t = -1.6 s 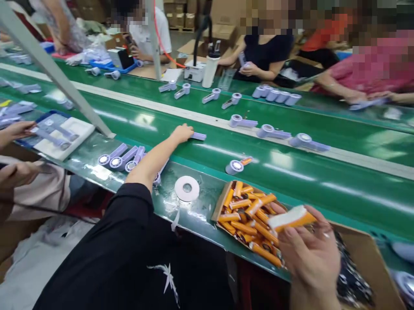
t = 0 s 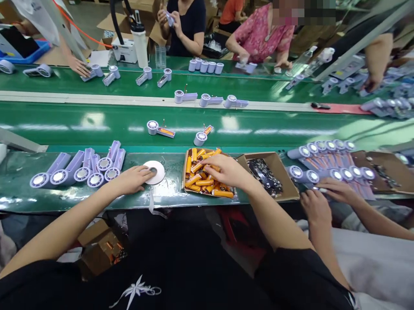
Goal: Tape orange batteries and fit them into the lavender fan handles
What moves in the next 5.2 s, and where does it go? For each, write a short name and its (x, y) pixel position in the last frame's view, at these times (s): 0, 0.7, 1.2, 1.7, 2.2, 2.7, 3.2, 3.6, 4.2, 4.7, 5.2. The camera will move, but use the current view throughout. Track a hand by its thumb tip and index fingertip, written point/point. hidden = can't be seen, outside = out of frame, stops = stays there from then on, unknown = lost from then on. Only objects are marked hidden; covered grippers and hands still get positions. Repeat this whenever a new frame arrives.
white tape roll: (153, 172) (146, 167) (147, 167) (131, 163) (158, 178) (170, 196) (168, 187) (168, 191) (158, 181) stops
lavender fan body: (160, 130) (165, 130) (169, 130) (189, 134) stops
lavender fan body: (116, 166) (116, 166) (116, 166) (116, 166) (116, 166) (116, 166) (116, 166) (116, 166) (116, 162) (154, 144) (162, 138)
orange battery: (166, 132) (171, 133) (174, 134) (195, 136) stops
orange battery: hidden hidden hidden hidden hidden (196, 183) (189, 188) (204, 177) (234, 185) (227, 168) (169, 132)
left hand: (144, 185)/(156, 175) (148, 180)/(149, 171) (150, 178)/(150, 170) (136, 174)/(138, 168) (154, 187)/(161, 184) (162, 204)/(172, 199) (156, 195)/(166, 188) (167, 206)/(173, 197) (128, 174)/(120, 169) (145, 147)/(147, 150) (161, 134)/(161, 135)
right hand: (204, 166)/(197, 164) (163, 131)/(168, 133) (170, 132)/(172, 134) (188, 132)/(187, 133) (193, 150)/(197, 152) (197, 189)/(202, 182) (185, 200)/(183, 184) (200, 179)/(206, 165) (224, 191)/(243, 176) (219, 177)/(235, 164) (169, 137)/(167, 128)

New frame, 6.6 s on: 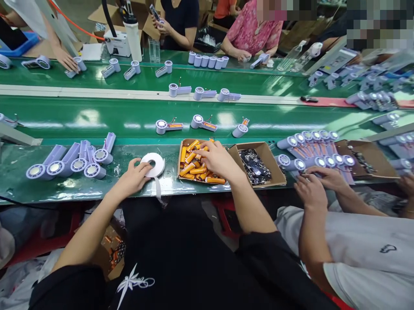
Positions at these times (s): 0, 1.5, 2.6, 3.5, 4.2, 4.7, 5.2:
white tape roll: (153, 164) (161, 176) (158, 174) (158, 174) (158, 174) (158, 174) (153, 174)
lavender fan body: (105, 149) (105, 149) (144, 125) (153, 123) (159, 122) (163, 121) (170, 121)
orange battery: hidden (186, 161) (200, 135) (156, 117) (163, 123) (167, 123) (176, 122)
left hand: (149, 176)/(152, 169) (169, 189)/(167, 178) (141, 132)/(146, 123) (155, 117)/(154, 121) (159, 115)/(157, 119) (164, 113)/(161, 113) (150, 186)/(152, 179)
right hand: (200, 159)/(192, 154) (189, 157)/(188, 151) (206, 149)/(214, 140) (159, 126)/(158, 121) (165, 122)/(164, 122) (170, 124)/(172, 123) (179, 185)/(178, 181)

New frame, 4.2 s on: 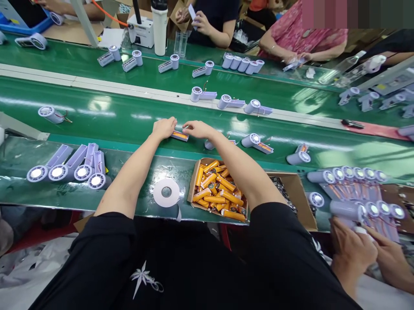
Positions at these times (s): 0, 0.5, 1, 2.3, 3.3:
white tape roll: (166, 192) (166, 192) (161, 193) (164, 195) (183, 219)
lavender fan body: (176, 133) (182, 135) (220, 149) stops
orange battery: (180, 135) (185, 137) (229, 153) stops
orange battery: hidden hidden hidden (219, 176) (213, 225)
left hand: (175, 121)/(173, 125) (181, 121)/(178, 119) (156, 207)/(160, 200) (162, 209)/(164, 204) (174, 228)/(184, 226)
right hand: (181, 131)/(179, 130) (188, 134)/(189, 132) (192, 221)/(189, 211) (232, 183)/(219, 172) (220, 209)/(202, 200)

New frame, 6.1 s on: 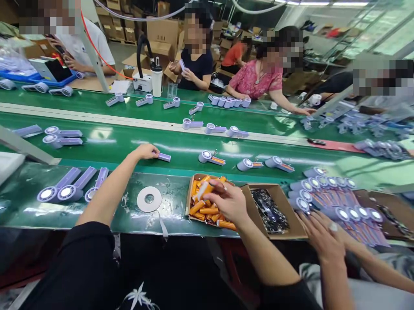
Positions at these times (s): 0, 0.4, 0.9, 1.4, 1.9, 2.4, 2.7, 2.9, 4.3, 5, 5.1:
white tape roll: (149, 199) (149, 199) (149, 199) (147, 199) (144, 199) (156, 202) (161, 204) (164, 203) (155, 200) stops
lavender fan body: (158, 156) (160, 156) (162, 152) (176, 160) stops
lavender fan body: (97, 186) (97, 186) (97, 186) (97, 186) (97, 186) (97, 186) (97, 186) (97, 186) (97, 186) (151, 157) (151, 156)
orange battery: (204, 189) (166, 151) (173, 156) (185, 164) stops
orange battery: hidden hidden hidden hidden hidden hidden hidden hidden (207, 201) (178, 159) (171, 151)
right hand: (200, 192)/(202, 180) (166, 155)/(164, 149) (163, 156)/(161, 153) (189, 209)/(184, 203) (157, 260)/(165, 262) (196, 188)/(192, 182) (197, 195)/(195, 188) (201, 193)/(190, 187) (205, 203)/(212, 186) (170, 163)/(174, 149) (166, 156)/(168, 146)

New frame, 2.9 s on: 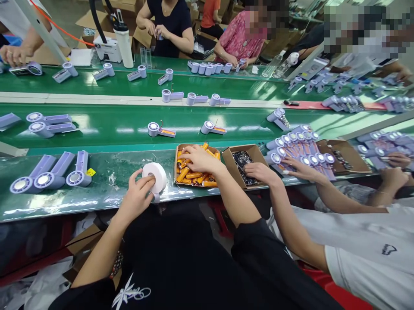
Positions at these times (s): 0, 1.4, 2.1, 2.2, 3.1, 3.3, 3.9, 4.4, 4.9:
white tape roll: (154, 177) (146, 177) (146, 177) (146, 177) (146, 177) (146, 177) (143, 172) (140, 158) (157, 178)
lavender fan body: (80, 171) (80, 171) (135, 137) (135, 135) (140, 133) (150, 133) stops
orange battery: hidden (191, 164) (159, 129) (152, 124) (143, 133) (156, 135) stops
orange battery: hidden hidden hidden hidden hidden hidden hidden (187, 158) (174, 168)
left hand: (149, 188)/(156, 183) (117, 177)/(109, 169) (129, 139)/(135, 138) (134, 137)/(136, 137) (136, 124)/(135, 119) (138, 143)/(137, 136) (142, 184)/(146, 177) (141, 177)/(147, 165) (149, 187)/(159, 182)
right hand: (187, 162)/(177, 158) (188, 164)/(195, 150) (151, 132)/(153, 119) (147, 128)/(148, 119) (144, 138)/(142, 136) (155, 140)/(151, 134) (174, 172)/(172, 167) (188, 148)/(188, 139) (181, 170)/(190, 169)

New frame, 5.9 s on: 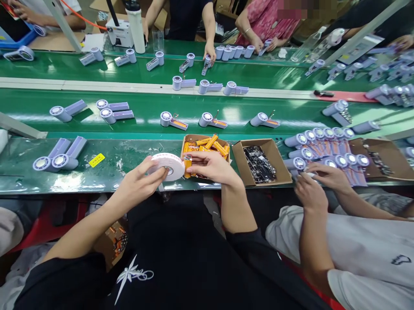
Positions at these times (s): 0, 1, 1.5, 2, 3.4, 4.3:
white tape roll: (168, 166) (146, 171) stops
lavender fan body: (116, 115) (126, 121) (141, 131) (145, 132) (151, 127) (158, 126)
orange battery: (188, 167) (209, 158) (152, 118) (148, 127) hidden hidden
left hand: (152, 173)/(169, 171) (123, 123)/(127, 122) (138, 133)/(139, 132) (143, 125)/(143, 125) (152, 122)/(151, 123) (157, 126)/(158, 121)
right hand: (182, 174)/(177, 160) (209, 154)/(215, 146) (151, 118)/(149, 110) (147, 132)/(143, 128) (150, 129)/(154, 128) (159, 127)/(162, 127)

